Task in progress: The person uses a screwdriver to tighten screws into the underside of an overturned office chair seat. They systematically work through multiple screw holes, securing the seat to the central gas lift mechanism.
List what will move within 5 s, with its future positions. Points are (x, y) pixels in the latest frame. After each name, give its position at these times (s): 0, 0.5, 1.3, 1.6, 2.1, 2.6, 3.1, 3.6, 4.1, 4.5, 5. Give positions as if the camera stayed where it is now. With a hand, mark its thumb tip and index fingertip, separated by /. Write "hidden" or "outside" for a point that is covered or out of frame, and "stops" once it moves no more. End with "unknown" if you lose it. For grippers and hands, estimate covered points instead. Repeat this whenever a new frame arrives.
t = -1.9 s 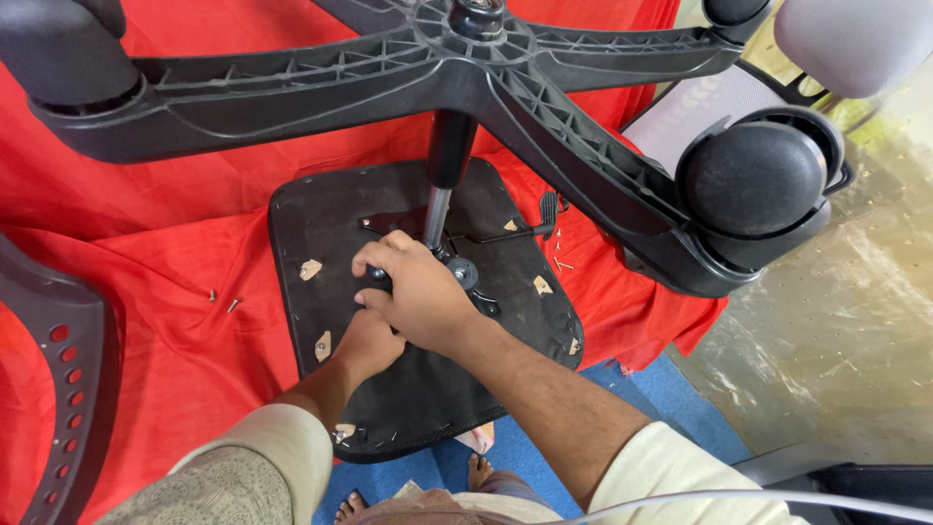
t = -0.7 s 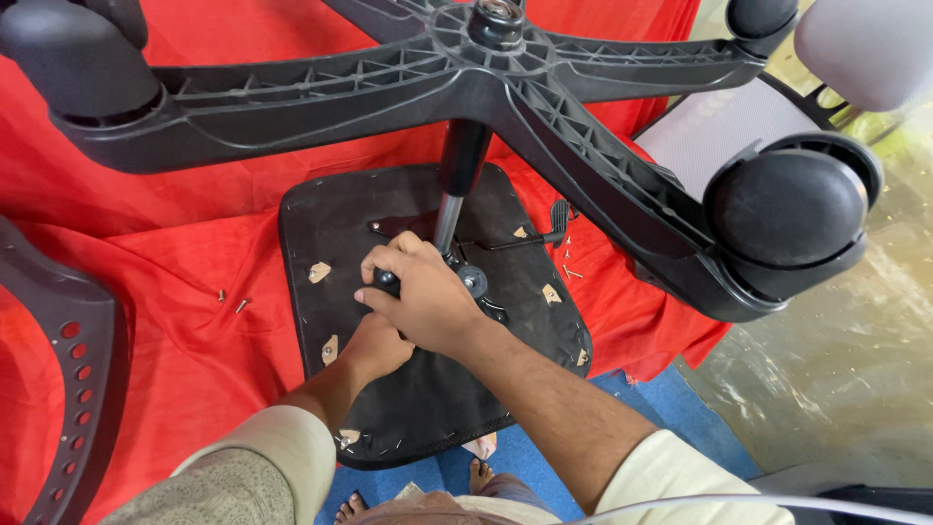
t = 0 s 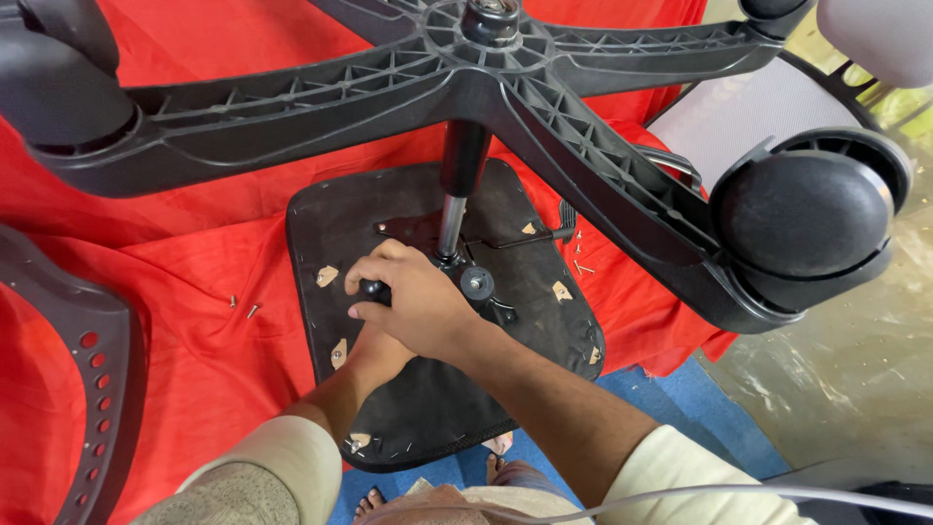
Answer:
black-handled screwdriver: (376, 293) (377, 291) (410, 279) (435, 275) (466, 287) (462, 298) (460, 295) (454, 298) stops
left hand: (433, 333)/(427, 302) (426, 327)/(424, 310) (439, 339)/(432, 332) (444, 342)/(435, 330) (436, 341)/(431, 328) (434, 335)/(429, 324) (436, 337)/(428, 330) stops
right hand: (357, 317)/(353, 291) (361, 313)/(359, 287) (397, 295)/(393, 257) (414, 291)/(423, 256) (468, 265)/(478, 246) (462, 277)/(474, 254) (455, 271)/(475, 259) (439, 278)/(468, 266) (428, 282)/(464, 268) (434, 273)/(476, 271) (435, 275)/(478, 272)

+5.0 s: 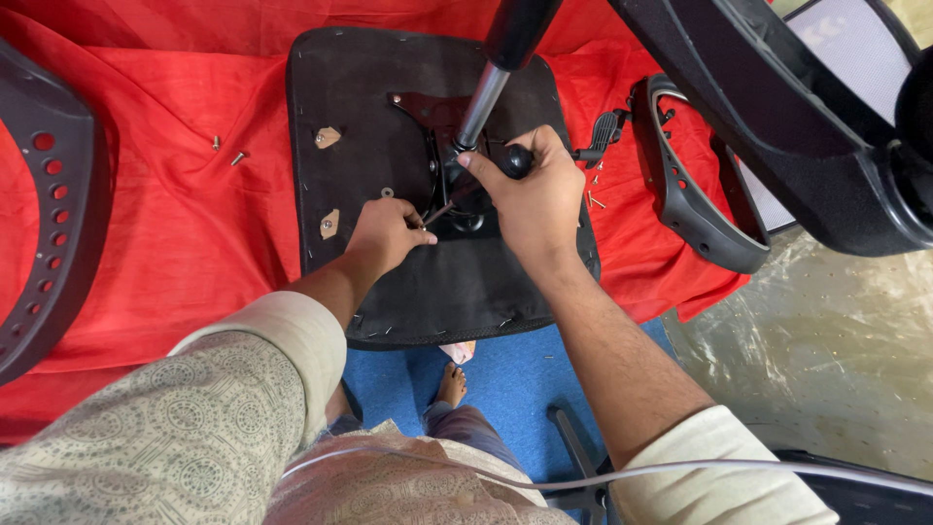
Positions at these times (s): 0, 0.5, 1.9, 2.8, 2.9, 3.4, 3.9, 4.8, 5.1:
black-handled screwdriver: (475, 185) (478, 188) (469, 176) (461, 187) (474, 181) (485, 167) (471, 191) (447, 229) (433, 243)
long metal screw: (421, 229) (422, 230) (430, 231) (422, 230) (420, 231) (405, 218) (248, 220) (260, 227) (267, 217)
left hand: (433, 241)/(418, 231) (434, 241)/(419, 230) (433, 244)/(432, 232) (432, 239)/(423, 235) (432, 241)/(424, 234) (418, 223)/(402, 221) (246, 221)/(242, 217) (262, 238)/(257, 225) (296, 268)/(282, 256)
right hand: (465, 157)/(512, 167) (471, 165)/(513, 170) (454, 191)/(446, 142) (441, 205)/(438, 165) (454, 188)/(453, 144) (487, 144)/(506, 109) (522, 165)/(533, 173) (473, 210)/(492, 212) (445, 242)/(461, 228)

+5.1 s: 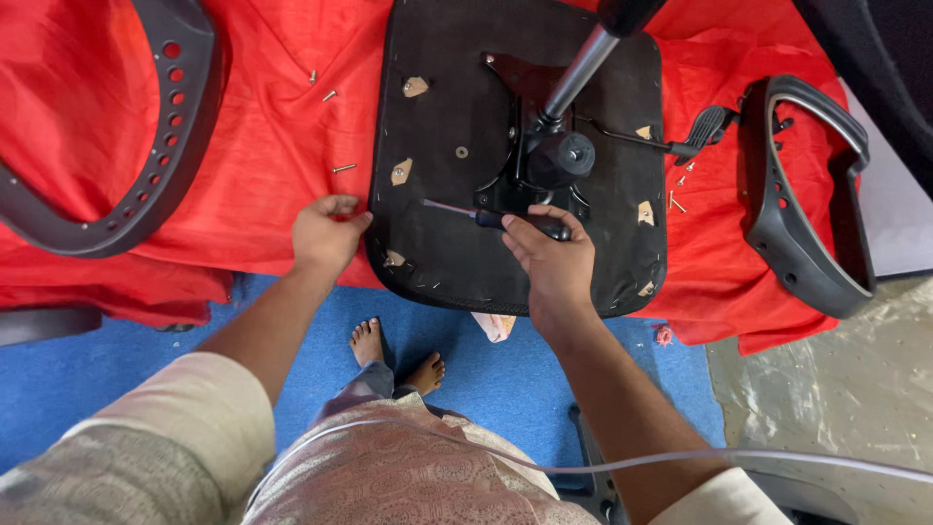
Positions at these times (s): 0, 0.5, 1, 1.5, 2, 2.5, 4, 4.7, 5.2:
black-handled screwdriver: (499, 220) (474, 247) (455, 252) (433, 243) (423, 231) (413, 220) (411, 225) (402, 216) (401, 215)
left hand: (364, 221)/(353, 207) (386, 260)/(370, 221) (385, 262)/(387, 229) (391, 257)/(390, 231) (393, 246)/(389, 232) stops
right hand: (511, 221)/(529, 210) (478, 240)/(495, 230) (460, 236)/(477, 234) (435, 229)/(453, 233) (418, 229)/(448, 228) (392, 228)/(424, 215) (404, 210)/(432, 211) (377, 217)/(405, 221) (364, 236)/(391, 221)

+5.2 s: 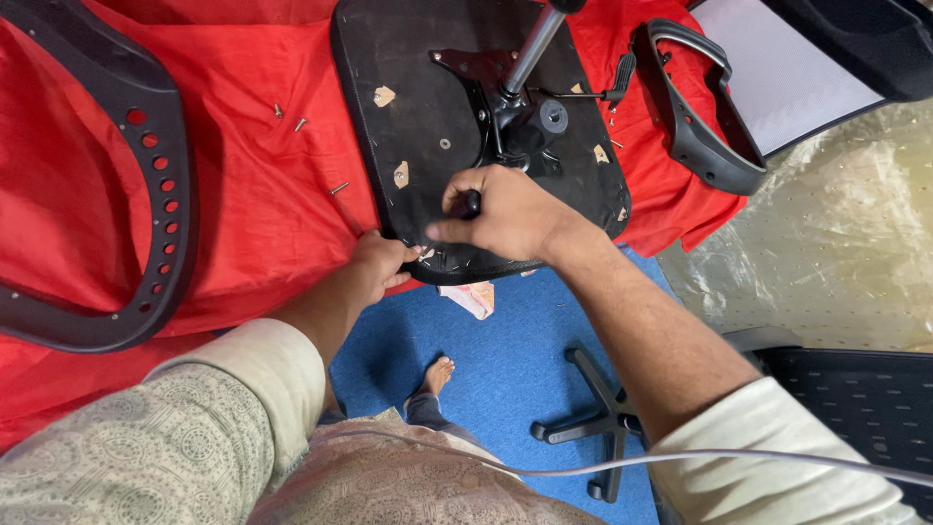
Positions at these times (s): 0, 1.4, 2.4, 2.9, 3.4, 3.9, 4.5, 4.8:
black-handled screwdriver: (464, 209) (458, 218) (460, 230) (457, 236) (465, 255) (479, 253) (479, 242) (476, 221)
left hand: (420, 249)/(407, 237) (417, 253)/(426, 242) (423, 267)/(424, 251) (421, 249)/(415, 239) (434, 253)/(438, 241) (428, 249)/(425, 242) (419, 263)/(427, 242) (416, 220)/(430, 237)
right hand: (436, 236)/(452, 217) (429, 223)/(437, 199) (447, 253)/(445, 209) (442, 258)/(450, 183) (443, 271)/(441, 232) (455, 266)/(455, 238) (454, 248)/(453, 225) (462, 239)/(461, 189)

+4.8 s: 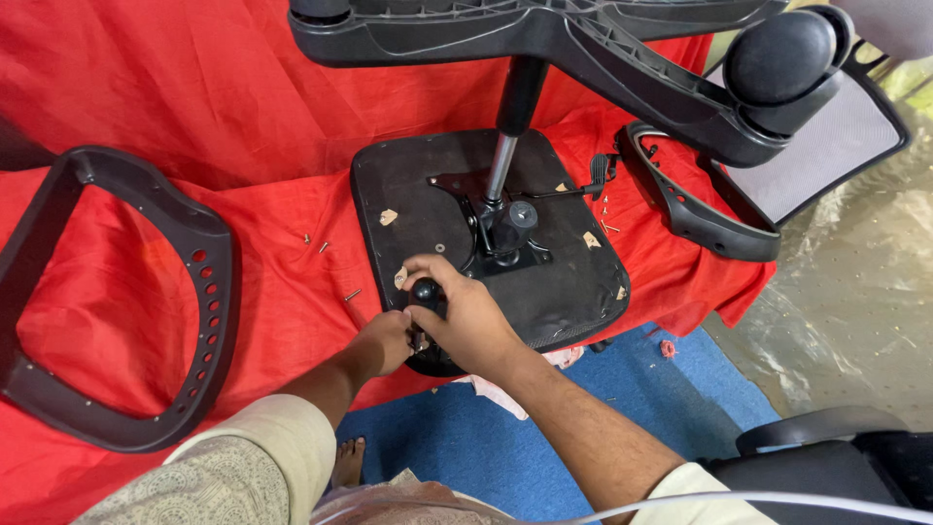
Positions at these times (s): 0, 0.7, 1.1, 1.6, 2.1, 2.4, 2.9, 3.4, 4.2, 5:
black-handled screwdriver: (426, 300) (430, 290) (432, 294) (433, 290) (427, 296) (432, 298) (426, 304) (428, 301) (422, 297) (406, 303)
left hand: (415, 312)/(430, 326) (409, 345)/(418, 339) (408, 341)/(421, 337) (415, 341)/(422, 330) (423, 350)/(416, 339) (419, 352)/(421, 335) (418, 347)/(418, 328) (420, 354)/(418, 339) (419, 348)/(416, 340) (421, 348)/(422, 334)
right hand: (413, 317)/(411, 277) (416, 308)/(415, 263) (415, 303)/(411, 278) (433, 302)/(416, 272) (419, 305)/(403, 273) (412, 305)/(412, 283) (408, 316)/(407, 287) (421, 312)/(404, 279) (405, 309)/(403, 282) (392, 322)/(391, 287)

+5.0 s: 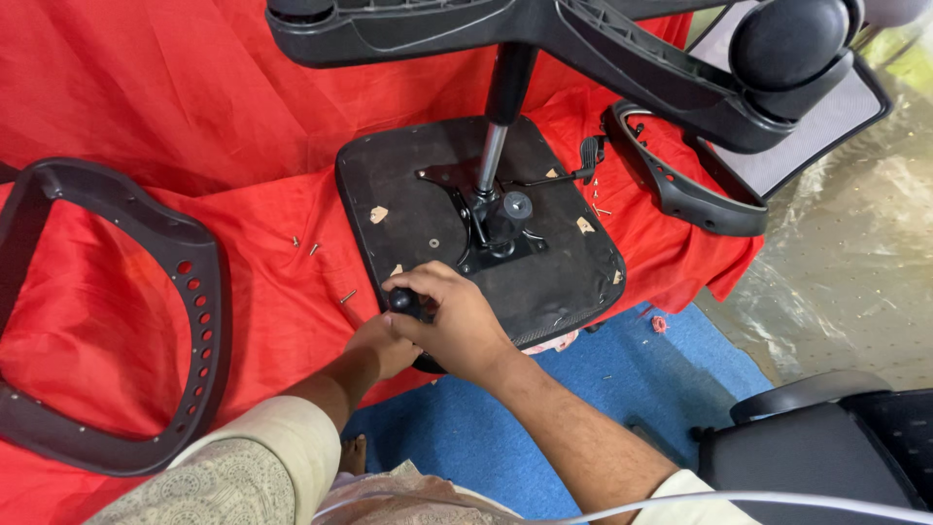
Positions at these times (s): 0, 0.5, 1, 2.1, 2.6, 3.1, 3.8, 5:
black-handled screwdriver: (405, 305) (410, 303) (409, 302) (414, 307) (422, 304) (426, 301) (428, 310) (400, 315)
right hand: (392, 325)/(388, 289) (387, 319)/(387, 288) (390, 319)/(384, 292) (400, 321)/(379, 292) (405, 317)/(387, 279) (417, 316)/(397, 277) (414, 319)/(388, 290) (385, 336)/(374, 300)

